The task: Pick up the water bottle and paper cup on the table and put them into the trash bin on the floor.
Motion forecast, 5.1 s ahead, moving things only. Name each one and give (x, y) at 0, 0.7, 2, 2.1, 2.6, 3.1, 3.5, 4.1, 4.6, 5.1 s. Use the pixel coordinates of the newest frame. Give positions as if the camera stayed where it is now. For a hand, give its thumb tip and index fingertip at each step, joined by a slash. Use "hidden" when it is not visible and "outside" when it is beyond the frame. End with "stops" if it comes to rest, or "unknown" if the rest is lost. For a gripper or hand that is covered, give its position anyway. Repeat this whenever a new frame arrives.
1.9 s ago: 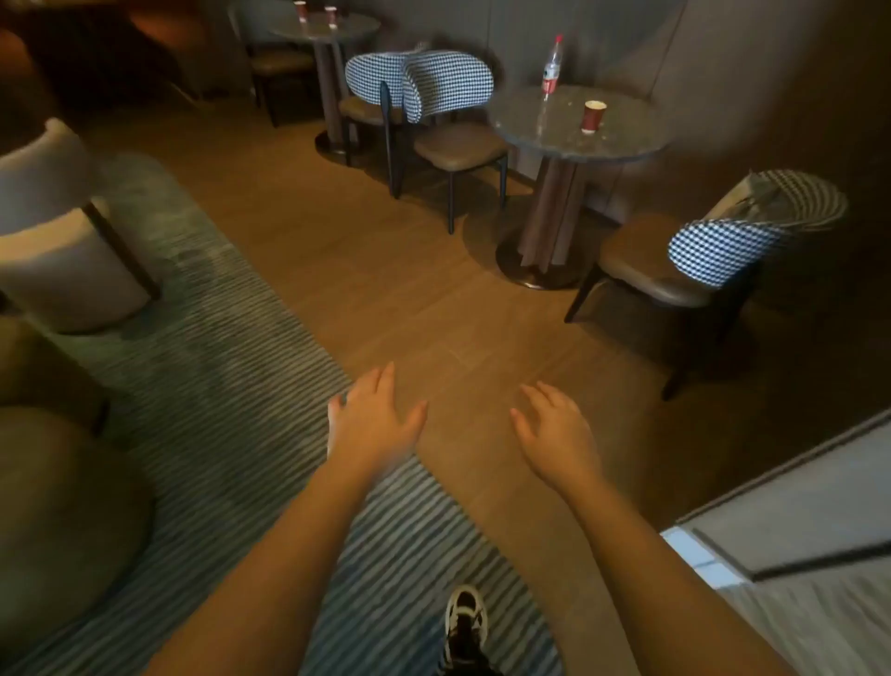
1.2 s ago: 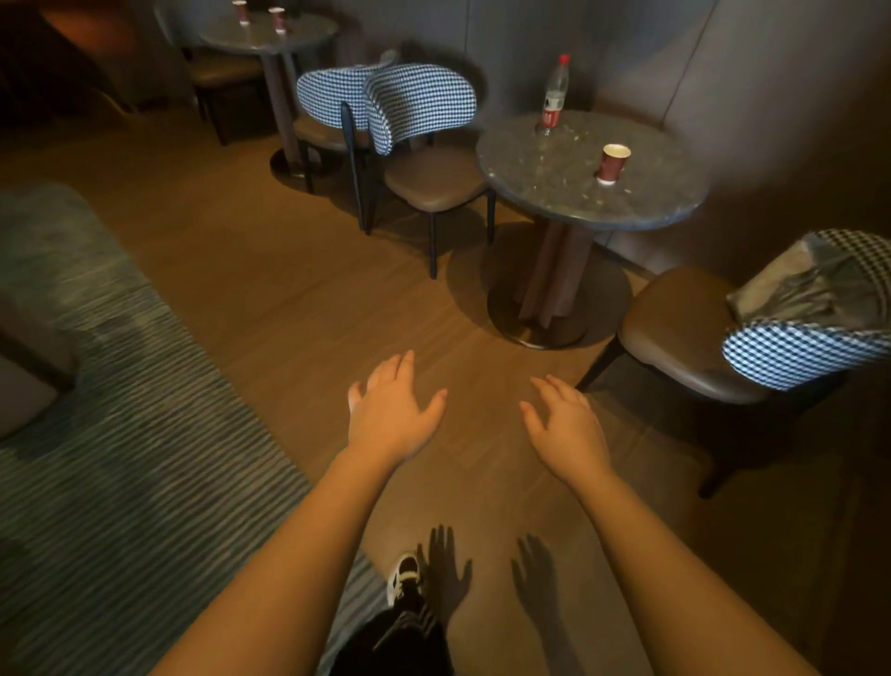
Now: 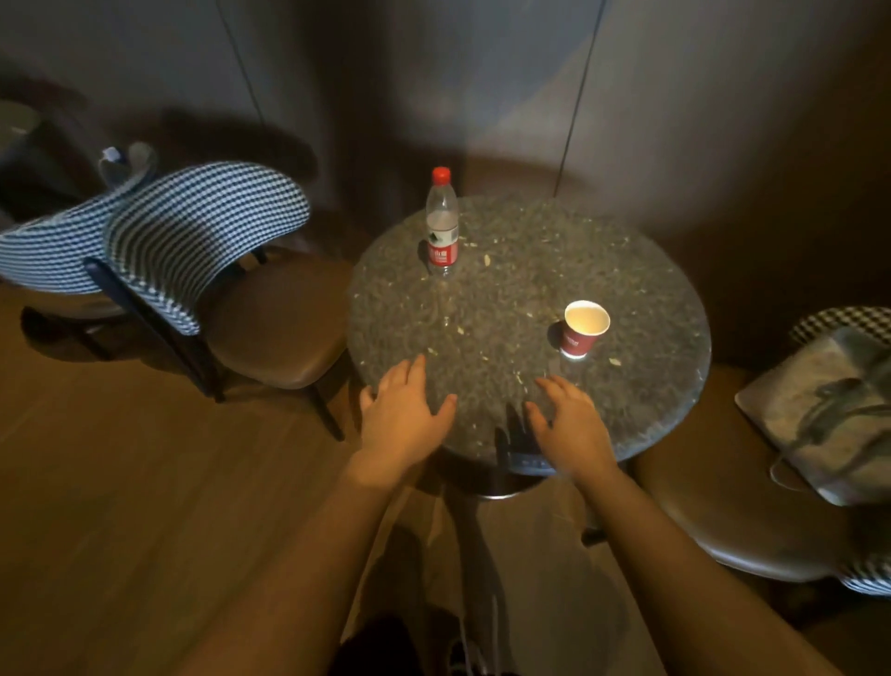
clear water bottle with red cap: (443, 224) (443, 224) (518, 245) (543, 260) (676, 445) outside hidden hidden hidden hidden
red paper cup: (583, 329) (585, 322) (611, 362) (626, 386) (707, 638) outside hidden hidden hidden hidden
left hand: (452, 389)/(419, 348) (445, 258)/(423, 230) (523, 262)/(513, 237) (546, 280)/(541, 249) (660, 482)/(686, 427) outside unknown
right hand: (529, 403)/(538, 377) (548, 312)/(610, 302) (583, 329)/(641, 344) (599, 349)/(661, 370) (684, 582)/(772, 670) outside unknown

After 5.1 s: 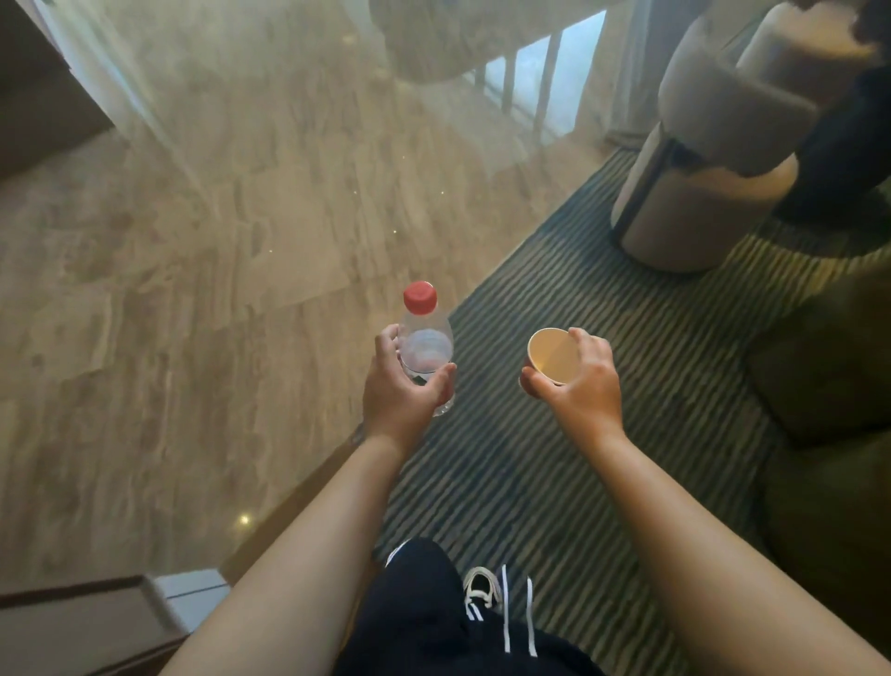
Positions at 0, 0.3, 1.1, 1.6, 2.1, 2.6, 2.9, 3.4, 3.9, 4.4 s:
clear water bottle with red cap: (426, 346) (426, 274) (491, 137) (539, 80) (569, 37) (619, 10) (673, 11) (737, 14) (757, 43) (741, 93)
red paper cup: (553, 358) (537, 294) (570, 166) (611, 115) (631, 62) (664, 45) (705, 50) (757, 59) (775, 72) (767, 105)
left hand: (453, 364)/(404, 328) (446, 252)/(408, 226) (512, 71)/(489, 51) (574, 3)/outside outside outside outside outside outside (784, 12)/(793, 4)
right hand: (524, 368)/(573, 326) (504, 263)/(544, 233) (546, 84)/(579, 72) (605, 19)/(634, 11) outside outside outside outside outside (797, 7)/(821, 15)

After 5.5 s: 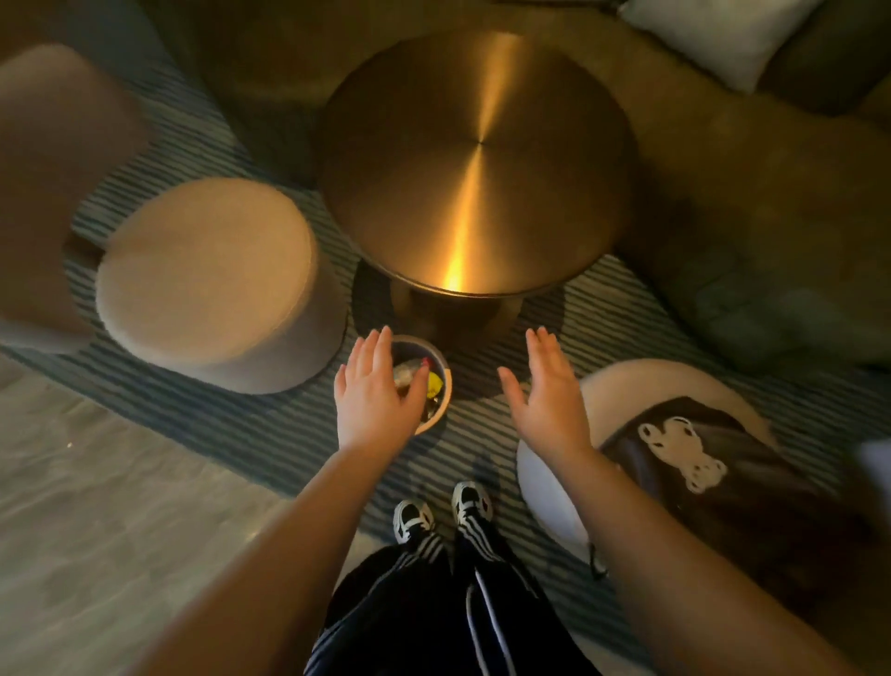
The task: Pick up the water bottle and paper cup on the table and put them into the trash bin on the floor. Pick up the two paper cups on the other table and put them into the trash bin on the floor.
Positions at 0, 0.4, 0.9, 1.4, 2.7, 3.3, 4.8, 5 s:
red paper cup: (410, 397) (392, 404) (392, 404) hidden hidden hidden hidden hidden
left hand: (421, 364)/(384, 325) (667, 438)/(643, 369) outside outside outside outside outside outside
right hand: (502, 366)/(529, 326) (767, 498)/(807, 475) outside outside outside outside outside outside

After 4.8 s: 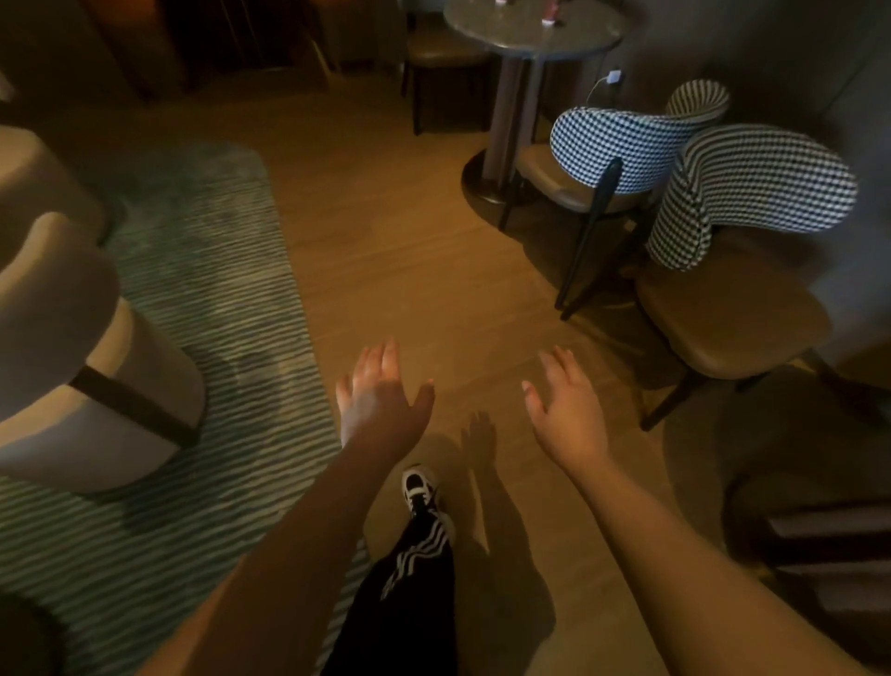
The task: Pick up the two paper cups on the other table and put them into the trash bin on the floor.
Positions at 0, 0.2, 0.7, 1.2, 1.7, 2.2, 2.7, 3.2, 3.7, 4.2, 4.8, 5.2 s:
red paper cup: hidden outside outside outside outside outside outside outside outside (525, 8) (467, 65) (434, 98)
red paper cup: (551, 11) (551, 11) (551, 11) (551, 11) (551, 11) (551, 11) (551, 11) (545, 2) outside (499, 27) (411, 81) (371, 114)
left hand: (428, 378)/(387, 336) (437, 272)/(404, 242) (460, 126)/(436, 107) (487, 28)/(468, 16) outside outside outside outside outside (511, 0)/outside (448, 51)/(478, 51) (416, 81)/(445, 83)
right hand: (527, 382)/(543, 351) (514, 280)/(529, 261) (520, 131)/(530, 120) (531, 34)/(537, 28) (511, 7)/(520, 4) outside outside outside outside (498, 3)/(506, 9) (423, 55)/(408, 61) (387, 90)/(361, 92)

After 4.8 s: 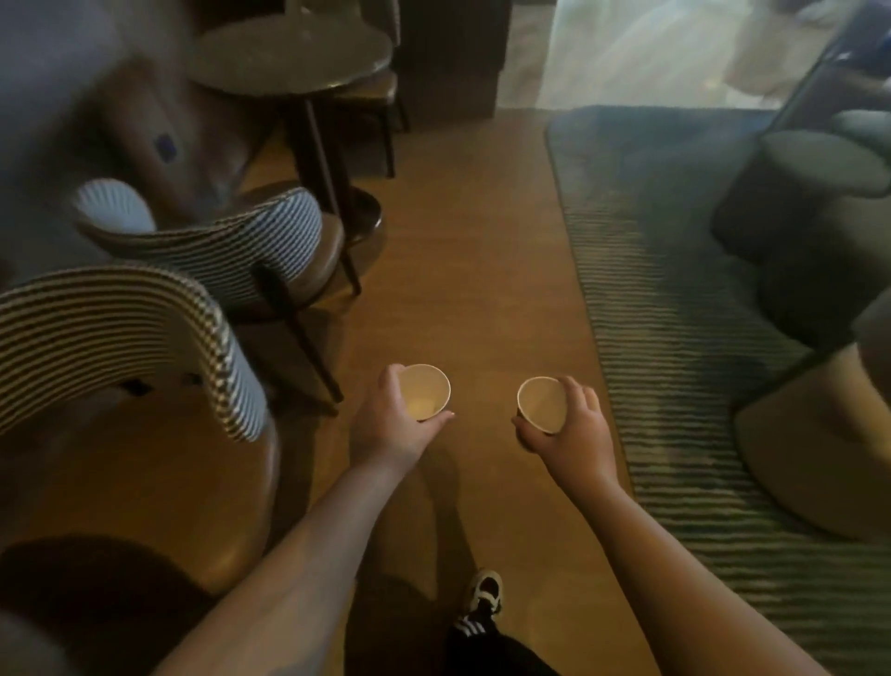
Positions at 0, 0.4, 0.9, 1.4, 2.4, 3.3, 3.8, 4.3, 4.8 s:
red paper cup: (422, 393) (531, 297) (573, 187) (597, 122) (635, 34) outside outside outside outside
red paper cup: (542, 407) (631, 314) (657, 191) (669, 118) (688, 25) outside outside outside outside
left hand: (453, 411)/(405, 368) (562, 305)/(525, 265) (597, 182)/(573, 157) (618, 110)/(600, 90) (652, 17)/(641, 6) outside outside outside outside
right hand: (513, 417)/(559, 373) (609, 316)/(656, 285) (640, 186)/(678, 166) (654, 111)/(687, 99) (678, 19)/(699, 14) outside outside outside outside

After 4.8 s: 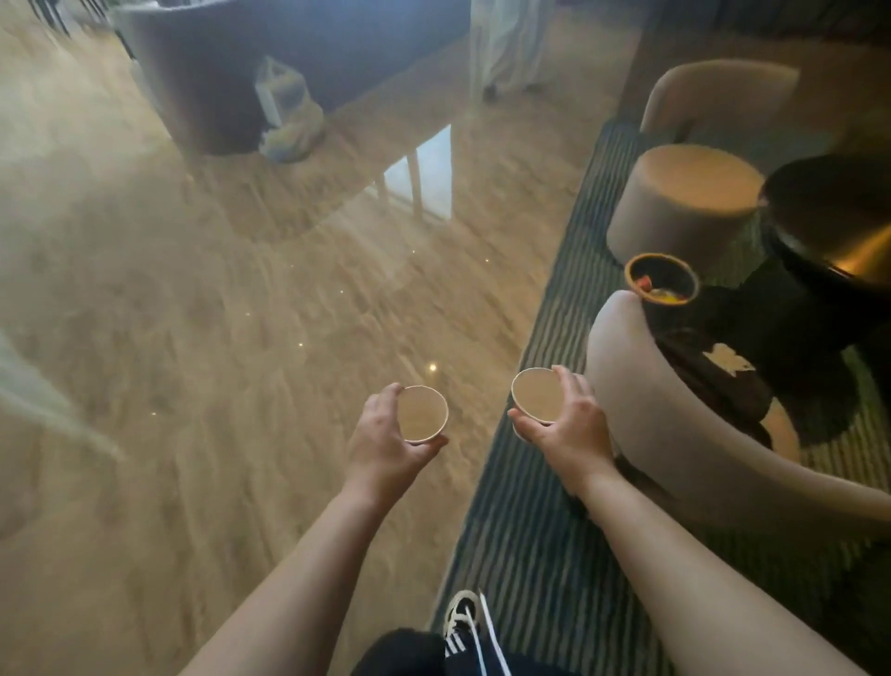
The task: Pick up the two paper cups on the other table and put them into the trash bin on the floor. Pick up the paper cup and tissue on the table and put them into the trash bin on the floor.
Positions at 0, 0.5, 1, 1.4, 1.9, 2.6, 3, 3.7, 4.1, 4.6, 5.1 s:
red paper cup: (419, 414) (493, 269) (551, 189) (611, 184) (662, 184) (661, 263) (667, 263) (667, 263) hidden hidden hidden
red paper cup: (537, 397) (567, 248) (611, 162) (662, 161) (709, 153) (679, 236) (687, 195) hidden hidden hidden hidden
left hand: (448, 437)/(405, 386) (513, 255)/(490, 223) (560, 157)/(555, 135) (623, 151)/(624, 135) (677, 150)/(688, 138) (667, 237)/(693, 233) (697, 187)/(712, 192) (663, 171)/(696, 186) (593, 263)/(629, 287) (672, 492)/(739, 534) outside
right hand: (510, 408)/(555, 363) (549, 246)/(586, 227) (594, 165)/(627, 162) (646, 169)/(676, 170) (690, 165)/(717, 175) (666, 240)/(686, 260) (684, 210)/(697, 231) (607, 197)/(596, 217) (517, 287)/(506, 310) (563, 515)/(551, 561) outside

